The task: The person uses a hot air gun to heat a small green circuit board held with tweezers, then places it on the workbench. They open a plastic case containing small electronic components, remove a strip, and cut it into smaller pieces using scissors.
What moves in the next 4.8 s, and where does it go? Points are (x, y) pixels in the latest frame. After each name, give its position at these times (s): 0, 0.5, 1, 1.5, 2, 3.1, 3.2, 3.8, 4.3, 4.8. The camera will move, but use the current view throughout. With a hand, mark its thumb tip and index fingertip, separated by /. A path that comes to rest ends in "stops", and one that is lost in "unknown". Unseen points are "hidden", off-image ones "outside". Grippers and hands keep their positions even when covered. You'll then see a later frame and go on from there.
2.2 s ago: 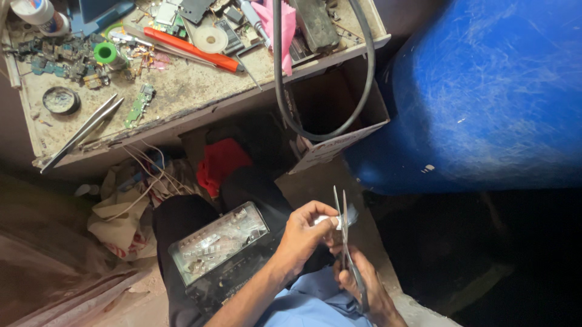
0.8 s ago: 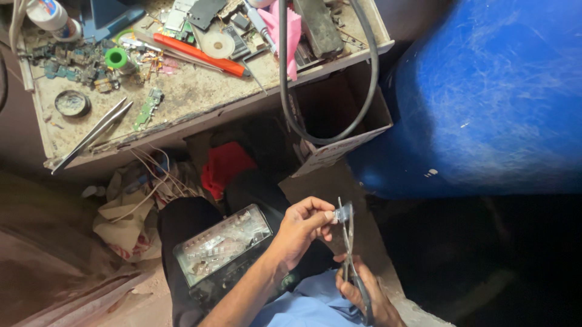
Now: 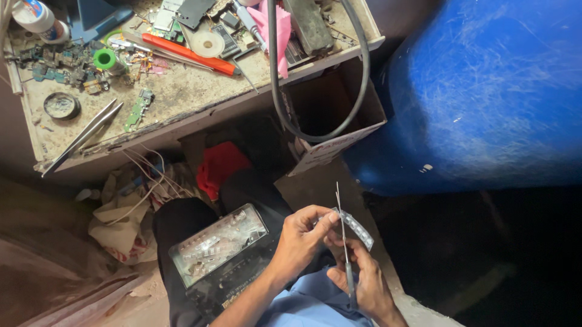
clear plastic component strip: (354, 228) (359, 224) (357, 216) (356, 218) (356, 220) (359, 221) (358, 219) (358, 225) (361, 231) (350, 236)
right hand: (328, 272)/(335, 242) (335, 276)/(332, 248) (340, 274)/(329, 254) (341, 276)/(330, 258) (348, 277)/(332, 256) (347, 275)/(330, 260) stops

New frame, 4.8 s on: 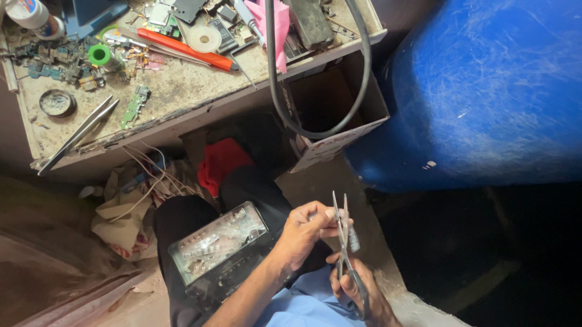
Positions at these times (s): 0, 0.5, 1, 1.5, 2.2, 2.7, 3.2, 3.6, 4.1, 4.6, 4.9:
metal scissors with dark handles: (345, 254) (375, 254) (380, 218) (391, 207) (282, 219) (307, 209) (301, 225) (309, 227) (309, 239) (296, 257) (289, 258)
clear plastic component strip: (351, 233) (327, 207) (350, 231) hidden hidden hidden hidden hidden hidden hidden hidden
clear plastic component strip: hidden hidden hidden hidden hidden hidden (268, 263) (275, 245) (272, 243) (268, 241) (265, 241)
left hand: (332, 211)/(333, 219) (312, 196)/(318, 202) (344, 231)/(342, 237) (285, 271)/(293, 255) (227, 256)/(226, 245) (246, 238)/(245, 229) (257, 270)/(264, 260) (254, 259)/(247, 245) (255, 246)/(261, 240) (260, 248)/(266, 248) (258, 248)/(264, 251)
right hand: (345, 275)/(330, 260) (352, 275)/(359, 254) (355, 241)/(363, 220) (380, 222)/(391, 206) (285, 234)/(283, 212) (296, 232)/(299, 207) (292, 261)/(285, 235) (288, 258)/(288, 234) (300, 274)/(296, 237) (300, 297)/(295, 259) (291, 296)/(288, 257)

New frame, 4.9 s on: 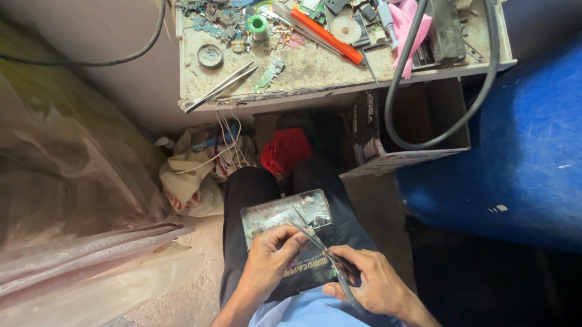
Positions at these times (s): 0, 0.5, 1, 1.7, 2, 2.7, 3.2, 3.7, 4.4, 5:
metal scissors with dark handles: (330, 257) (325, 259) (325, 260) (324, 267) (321, 263) (373, 237) (435, 242) (374, 234) (375, 225) (387, 211)
clear plastic component strip: (310, 233) (308, 235) (307, 236) (306, 239) (305, 240) (370, 249) (409, 254) hidden hidden hidden
clear plastic component strip: hidden hidden hidden hidden hidden hidden hidden hidden (314, 236) (337, 246)
left hand: (303, 238)/(306, 242) (302, 239)/(305, 243) (301, 240)/(304, 244) (298, 243)/(303, 246) (298, 241)/(301, 246) (321, 273)/(319, 234) (269, 245)/(265, 230) (263, 218)/(263, 214) (281, 251)/(290, 234) (323, 249)/(332, 245)
right hand: (325, 293)/(328, 255) (319, 291)/(322, 261) (319, 292)/(322, 262) (313, 292)/(317, 269) (308, 282)/(315, 268) (348, 269)/(351, 237) (424, 261)/(443, 245) (361, 253)/(370, 229) (353, 252)/(357, 228) (357, 242)/(363, 217)

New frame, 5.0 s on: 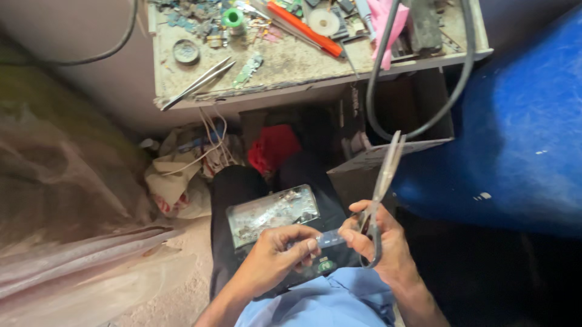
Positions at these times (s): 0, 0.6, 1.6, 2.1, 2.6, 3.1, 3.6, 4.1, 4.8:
metal scissors with dark handles: (375, 203) (382, 273) (363, 260) (363, 265) (364, 267) (366, 267) (363, 265) (363, 264) (412, 239)
clear plastic component strip: (327, 240) (353, 207) (370, 218) (376, 231) (376, 240) (373, 236) (370, 231) (369, 228) (386, 243)
left hand: (313, 244)/(322, 240) (329, 216)/(338, 212) (351, 223)/(352, 227) (357, 232)/(356, 238) (360, 244)/(358, 251) (361, 237)/(358, 243) (358, 234)/(358, 239) (358, 231)/(358, 236) (352, 250)/(370, 229)
right hand: (346, 235)/(352, 210) (375, 303)/(372, 276) (351, 280)/(350, 265) (351, 283)/(350, 269) (354, 288)/(352, 273) (356, 293)/(352, 271) (356, 291)/(349, 271) (354, 288)/(347, 268) (376, 253)/(384, 234)

